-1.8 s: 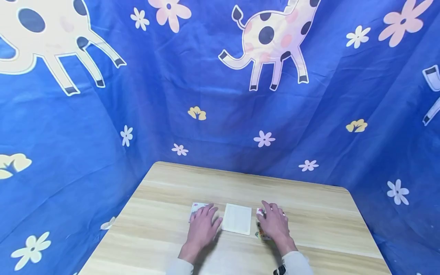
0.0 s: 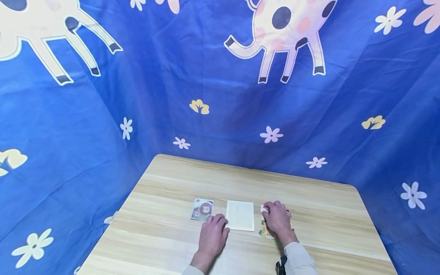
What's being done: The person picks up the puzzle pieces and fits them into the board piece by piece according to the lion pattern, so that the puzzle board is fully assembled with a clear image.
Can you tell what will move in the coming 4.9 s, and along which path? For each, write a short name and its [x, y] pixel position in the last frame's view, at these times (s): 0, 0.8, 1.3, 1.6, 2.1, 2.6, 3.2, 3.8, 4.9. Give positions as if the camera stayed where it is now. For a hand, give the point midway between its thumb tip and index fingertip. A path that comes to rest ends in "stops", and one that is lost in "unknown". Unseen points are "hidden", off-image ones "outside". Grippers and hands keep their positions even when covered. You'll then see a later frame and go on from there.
white puzzle corner piece with pink mark: [265, 209] [265, 207] [263, 207] [258, 204] [251, 207] [245, 207] [240, 206] [238, 206] [234, 205]
right hand: [252, 209] [252, 208] [252, 207] [246, 205] [240, 207] [233, 207] [228, 207] [225, 207] [225, 205]

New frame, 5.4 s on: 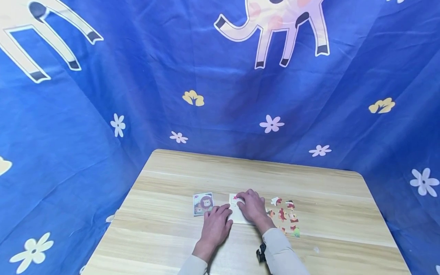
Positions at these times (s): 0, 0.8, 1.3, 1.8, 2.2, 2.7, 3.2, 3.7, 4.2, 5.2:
white puzzle edge piece with red patch: [276, 202] [274, 200] [275, 201] [275, 201] [276, 201] [276, 201] [273, 198] [265, 198] [256, 197] [245, 200]
right hand: [225, 200] [259, 198] [264, 201] [265, 200] [265, 200] [266, 201] [264, 200] [255, 199] [246, 198] [235, 202]

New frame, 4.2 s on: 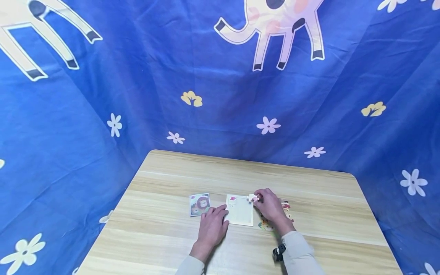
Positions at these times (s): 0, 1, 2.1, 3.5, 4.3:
white puzzle edge piece with red patch: [253, 198] [242, 201] stops
right hand: [243, 199] [232, 203] [229, 203] [251, 204] [267, 205]

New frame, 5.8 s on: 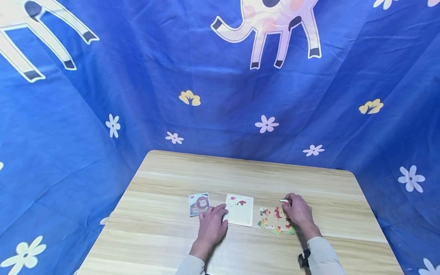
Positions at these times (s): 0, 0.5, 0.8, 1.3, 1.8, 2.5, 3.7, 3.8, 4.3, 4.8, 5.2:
puzzle corner piece with red mane and dark tip: [285, 201] [284, 201] [284, 200] [279, 198] [270, 198] [254, 201] [249, 202] stops
right hand: [274, 202] [273, 201] [275, 200] [270, 199] [260, 200] [244, 200] [237, 202] [237, 202] [236, 203] [235, 203] [241, 204]

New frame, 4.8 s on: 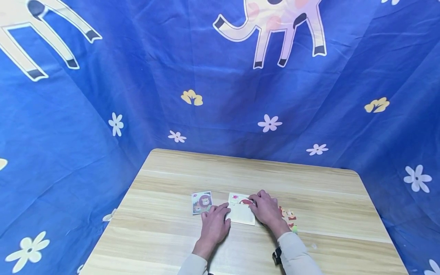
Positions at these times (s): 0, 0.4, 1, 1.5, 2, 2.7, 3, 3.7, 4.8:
puzzle piece with green and orange pattern: [267, 211] [267, 211] [267, 211] [267, 211] [267, 209] [265, 208] [266, 208] [257, 207] [239, 207]
right hand: [237, 203] [243, 203] [253, 207] [256, 210] [257, 210] [255, 209] [255, 210] [246, 208] [229, 207]

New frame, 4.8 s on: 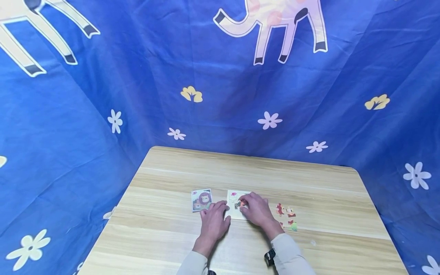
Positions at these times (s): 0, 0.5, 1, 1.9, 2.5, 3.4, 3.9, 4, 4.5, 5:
right hand: [228, 205] [224, 204] [223, 205] [222, 204] [223, 204] [246, 206] [261, 209] [262, 209] [268, 210] [268, 211]

